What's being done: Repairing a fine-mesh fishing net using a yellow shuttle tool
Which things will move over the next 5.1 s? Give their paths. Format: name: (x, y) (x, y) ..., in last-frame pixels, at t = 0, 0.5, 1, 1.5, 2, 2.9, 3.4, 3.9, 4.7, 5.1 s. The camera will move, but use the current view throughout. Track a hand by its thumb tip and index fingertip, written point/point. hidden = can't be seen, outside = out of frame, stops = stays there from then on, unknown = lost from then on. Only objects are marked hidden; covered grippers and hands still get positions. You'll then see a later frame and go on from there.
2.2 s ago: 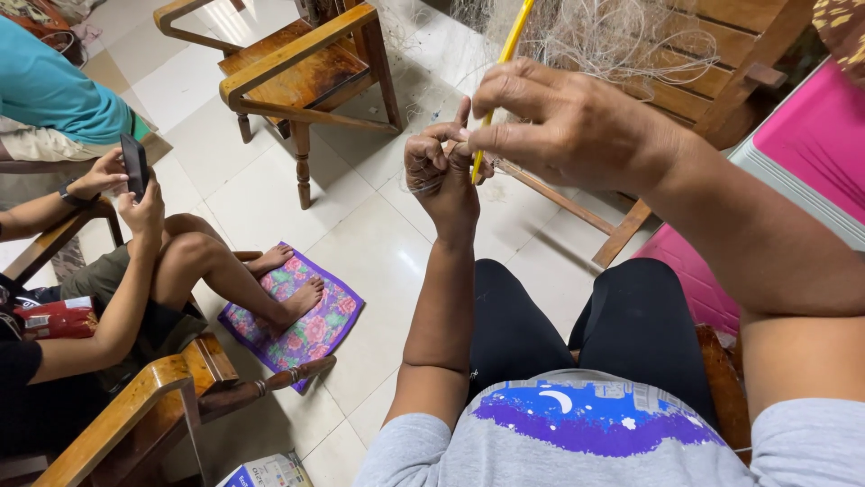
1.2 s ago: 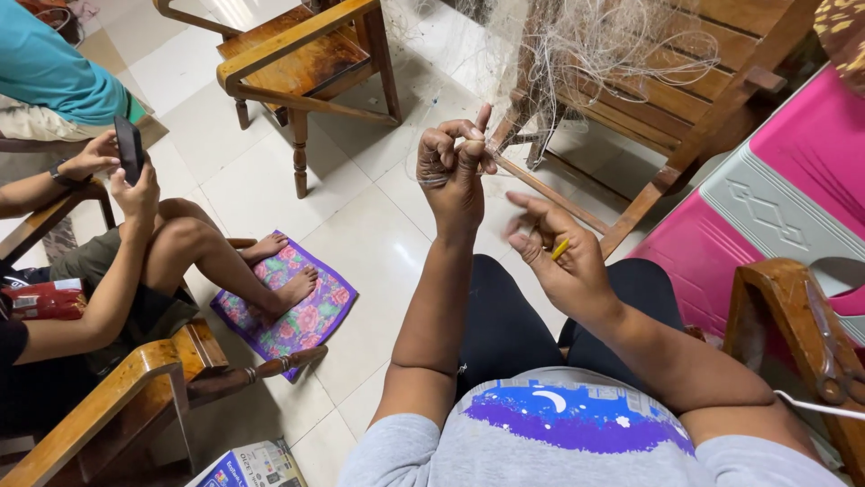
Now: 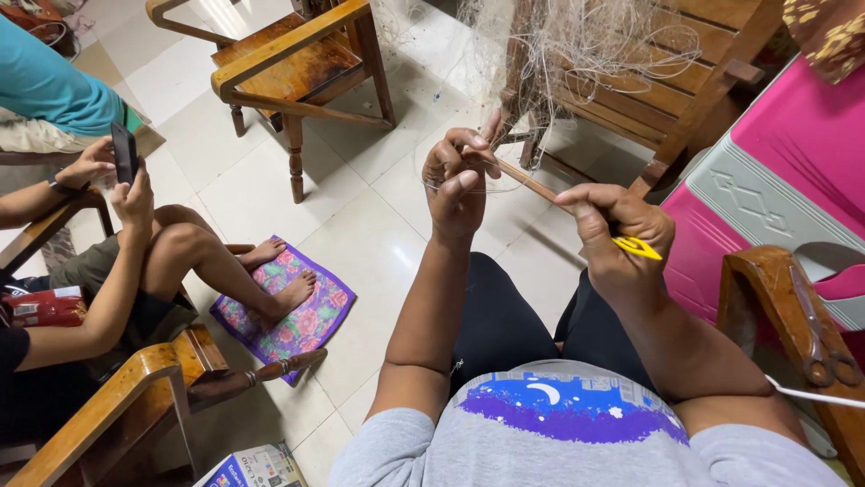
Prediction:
yellow netting shuttle: (626, 245) (629, 231) (558, 208) (557, 68) (537, 75) (498, 120) (451, 244) (559, 219) (581, 250) (594, 207)
fine-mesh white fishing net: (574, 54) (585, 47) (585, 50) (561, 29) (564, 34) (570, 46) (577, 50) stops
left hand: (471, 176)/(452, 182) (495, 150)/(467, 178) (489, 147)/(462, 183) (471, 151)/(454, 184) (469, 149)/(455, 179) (477, 147)/(471, 148) (468, 149)/(448, 175) (480, 147)/(454, 175) (491, 155)/(464, 173) (496, 154)/(469, 172)
right hand: (574, 205)/(562, 207) (585, 190)/(575, 184) (496, 284)/(471, 174) (489, 88)/(488, 66) (482, 93)/(492, 70) (448, 158)/(437, 131) (433, 291)/(422, 292) (527, 223)/(521, 193) (542, 221)/(525, 217) (569, 202)/(561, 156)

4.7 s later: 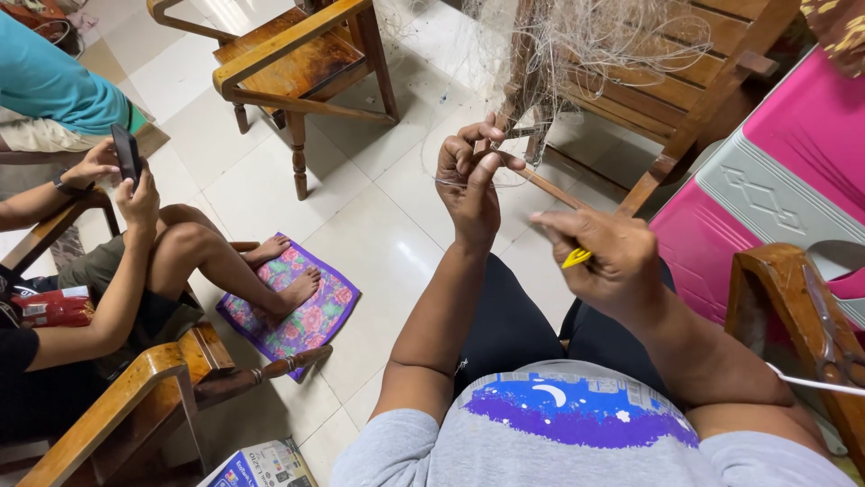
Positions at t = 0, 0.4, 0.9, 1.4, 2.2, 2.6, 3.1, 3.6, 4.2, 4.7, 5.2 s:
yellow netting shuttle: (584, 254) (597, 210) (626, 145) (589, 157) (537, 253) (486, 356) (498, 397) (624, 99) (606, 100) (627, 210) (564, 268)
fine-mesh white fishing net: (581, 43) (582, 44) (589, 60) (593, 68) (608, 69) (600, 68) (591, 69) (562, 71) (584, 60) stops
left hand: (492, 154)/(465, 173) (497, 153)/(470, 171) (488, 165)/(483, 172) (498, 189)/(510, 181) (562, 204)/(533, 182) (565, 191)/(521, 183) (555, 170)/(521, 181) (537, 171)/(522, 185) (535, 167)/(518, 180) (540, 155)/(516, 175) (553, 165)/(529, 182)
right hand: (544, 224)/(526, 219) (572, 205)/(563, 157) (574, 145)/(575, 106) (545, 174)/(542, 143) (507, 278)/(510, 278) (471, 365)/(464, 360) (487, 404)/(478, 402) (608, 99)/(585, 120) (572, 144)/(571, 141) (642, 245)/(648, 231) (546, 275)/(522, 243)

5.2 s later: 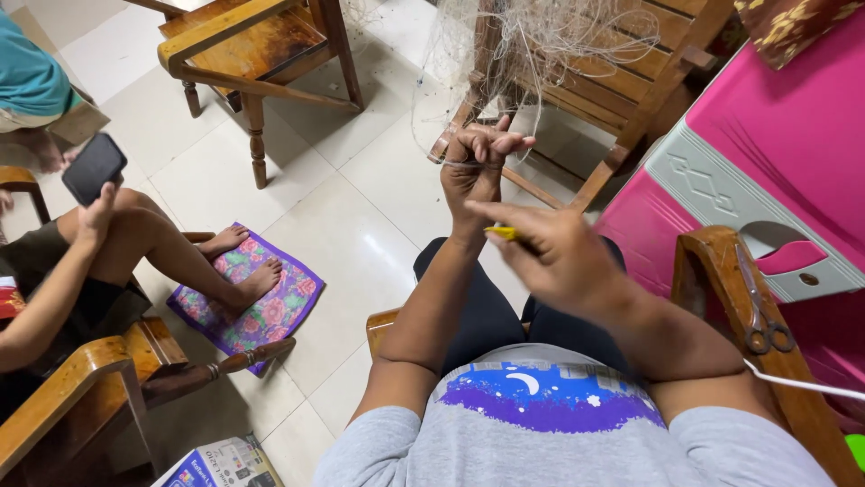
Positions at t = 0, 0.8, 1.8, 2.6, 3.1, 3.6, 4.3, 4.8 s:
yellow netting shuttle: (514, 234) (570, 286) (562, 301) (564, 285) (585, 283) (596, 206) (566, 279) (579, 157)
fine-mesh white fishing net: (535, 35) (535, 39) (534, 52) (523, 58) (529, 55) (535, 60) (533, 59) (540, 58)
left hand: (506, 140)/(484, 158) (478, 142)/(458, 152) (510, 182)/(470, 170) (477, 162)/(448, 155) (475, 141)/(440, 149) (476, 230)/(467, 171) (503, 179)/(461, 167) (483, 214)/(478, 173)
right hand: (497, 242)/(474, 211) (524, 291)/(503, 276) (518, 321)/(504, 313) (517, 303)/(501, 294) (542, 290)/(520, 281) (558, 219)/(536, 207) (511, 319)/(507, 296) (564, 151)/(553, 147)

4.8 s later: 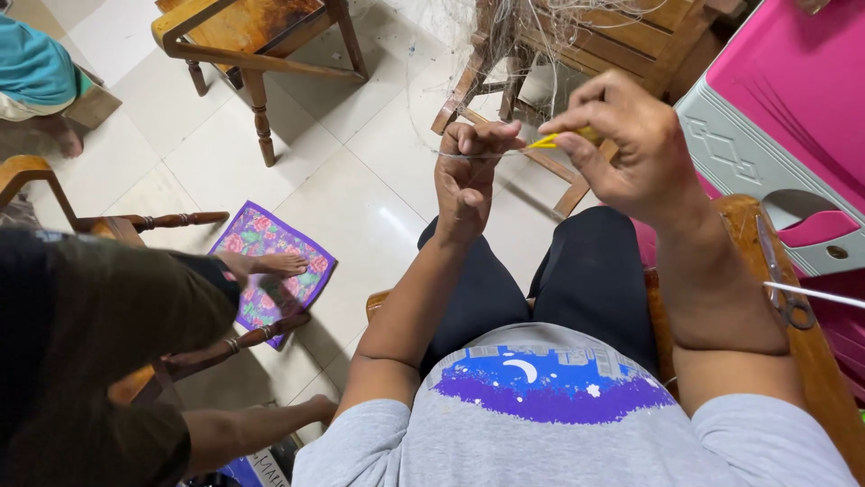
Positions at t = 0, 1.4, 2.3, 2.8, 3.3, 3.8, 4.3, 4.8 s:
yellow netting shuttle: (574, 137) (593, 110) (529, 245) (626, 246) (580, 214) (562, 271) (769, 186) (561, 115)
left hand: (471, 202)/(469, 155) (416, 191)/(492, 157) (529, 194)/(498, 152) (512, 156)/(488, 155) (523, 164)/(496, 161) (544, 156)/(499, 154) (493, 117)/(469, 137) (467, 112)/(455, 133)
right hand: (557, 131)/(546, 126) (550, 127)/(564, 123) (520, 309)/(503, 311) (593, 224)/(594, 185) (553, 184)/(544, 178) (529, 217)/(523, 215) (770, 195)/(786, 191) (551, 100)/(521, 110)

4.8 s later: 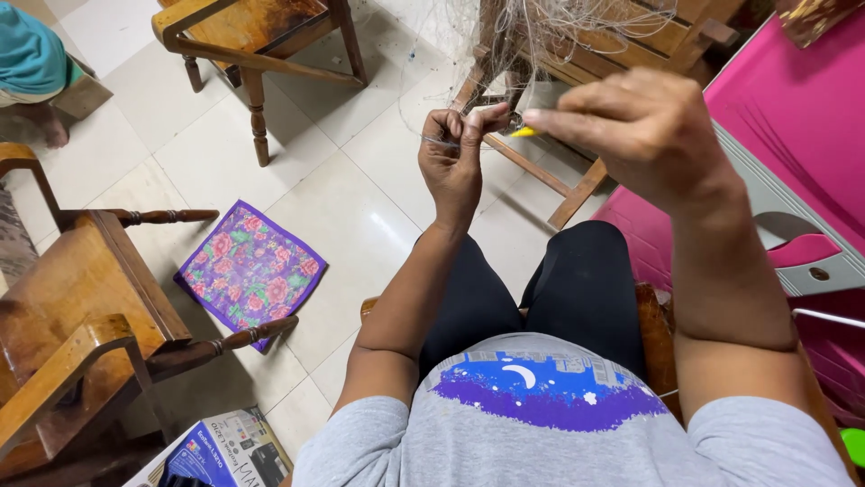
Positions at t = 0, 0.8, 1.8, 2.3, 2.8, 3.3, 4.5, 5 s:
yellow netting shuttle: (568, 122) (565, 83) (576, 269) (595, 266) (562, 272) (566, 260) (589, 171) (586, 163)
left hand: (473, 116)/(460, 136) (486, 131)/(468, 141) (489, 127)/(468, 136) (476, 135)/(461, 136) (468, 122)/(494, 136) (472, 130)/(481, 131) (498, 150)/(507, 152) (494, 154)/(503, 165)
right hand: (558, 107)/(529, 115) (539, 84)/(525, 93) (574, 273)/(561, 261) (559, 245)/(549, 234) (537, 254)/(526, 247) (545, 241)/(534, 238) (553, 148)/(545, 134) (548, 134)/(551, 136)

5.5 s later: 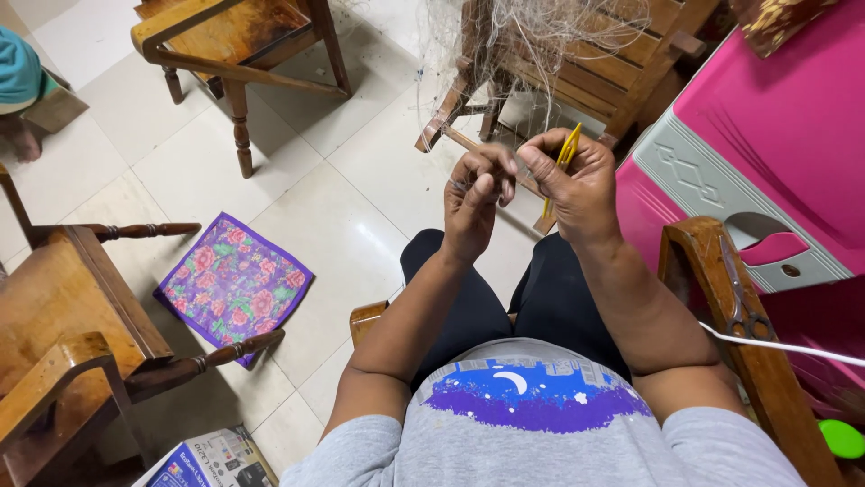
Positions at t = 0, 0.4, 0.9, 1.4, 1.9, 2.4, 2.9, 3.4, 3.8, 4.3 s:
yellow netting shuttle: (561, 170) (548, 156) (538, 148) (541, 169) (538, 178) (534, 173) (557, 229) (587, 238) (569, 246) (548, 211)
fine-mesh white fishing net: (524, 32) (523, 25) (517, 26) (522, 33) (519, 37) (512, 44) (501, 46) (508, 48) (518, 31) (509, 30)
left hand: (485, 173)/(485, 181) (491, 187)/(487, 193) (476, 185)/(476, 193) (437, 175)/(441, 192) (448, 168)/(447, 186) (443, 170)/(447, 187) (416, 171)/(425, 181) (418, 156)/(431, 166) (399, 154)/(416, 166) (398, 166)/(406, 176)
right hand: (522, 147)/(527, 147) (533, 124)/(515, 110) (527, 106)/(507, 112) (517, 135)/(514, 138) (508, 151)/(507, 153) (503, 149)/(500, 144) (518, 214)/(519, 202) (547, 221)/(546, 216) (530, 237)/(528, 231) (538, 220)/(526, 179)

